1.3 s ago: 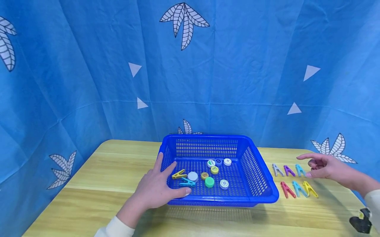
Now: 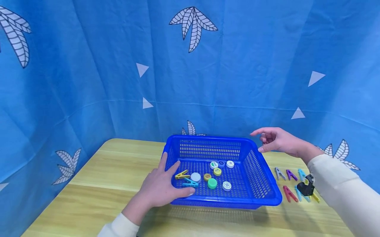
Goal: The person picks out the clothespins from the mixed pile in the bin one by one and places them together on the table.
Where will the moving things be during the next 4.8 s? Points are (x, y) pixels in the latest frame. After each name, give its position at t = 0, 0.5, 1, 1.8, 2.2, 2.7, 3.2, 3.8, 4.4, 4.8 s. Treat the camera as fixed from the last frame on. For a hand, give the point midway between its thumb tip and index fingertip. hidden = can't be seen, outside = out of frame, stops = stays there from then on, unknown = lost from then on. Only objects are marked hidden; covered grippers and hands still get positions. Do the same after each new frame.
turquoise clothespin: (191, 183) (191, 183) (191, 183) (191, 183) (191, 183) (191, 183) (191, 183) (191, 183) (193, 178) (196, 170)
right hand: (255, 142) (235, 139) (218, 144) (202, 163) (199, 170) (196, 177) (193, 182) (192, 182) (194, 179) (197, 170)

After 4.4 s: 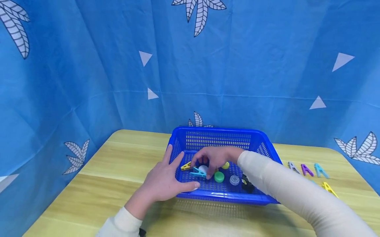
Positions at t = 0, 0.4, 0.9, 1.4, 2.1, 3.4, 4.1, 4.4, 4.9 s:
turquoise clothespin: (199, 172) (202, 164) (214, 154) (231, 153) (263, 159) (304, 190) (317, 222) (317, 226) (318, 228)
right hand: (200, 173) (203, 164) (215, 154) (232, 152) (263, 159) (306, 187) (318, 219) (318, 224) (322, 226)

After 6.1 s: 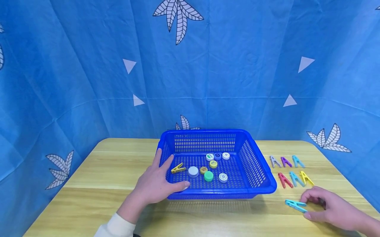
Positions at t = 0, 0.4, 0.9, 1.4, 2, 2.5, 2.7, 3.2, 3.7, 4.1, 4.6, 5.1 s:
right hand: (302, 206) (303, 212) (302, 213) (306, 199) (291, 165) (262, 143) (252, 133) (229, 125) (209, 126) (200, 133) (191, 144) (186, 155)

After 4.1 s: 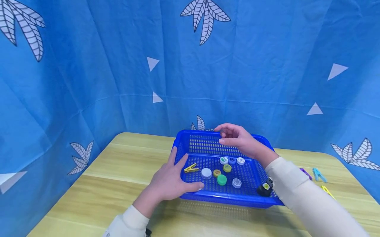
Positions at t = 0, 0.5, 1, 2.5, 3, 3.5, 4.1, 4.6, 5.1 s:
yellow clothespin: (192, 169) (192, 169) (192, 169) (192, 168) (192, 168) (194, 168) (198, 164) (199, 158) (211, 153)
right hand: (218, 136) (207, 146) (201, 157) (195, 167) (195, 168) (196, 168) (199, 165) (201, 158) (212, 154)

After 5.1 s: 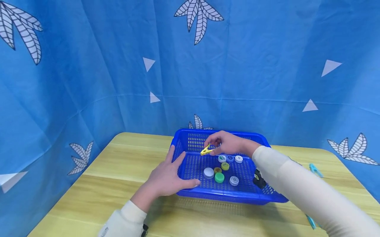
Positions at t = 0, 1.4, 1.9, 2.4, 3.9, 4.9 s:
yellow clothespin: (207, 151) (233, 144) (243, 147) (255, 149) (310, 180) (329, 208)
right hand: (208, 151) (234, 145) (245, 148) (257, 150) (309, 180) (326, 207)

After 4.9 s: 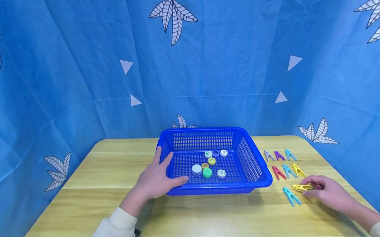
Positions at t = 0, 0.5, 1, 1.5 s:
right hand: (300, 187) (297, 187) (308, 193) (306, 196)

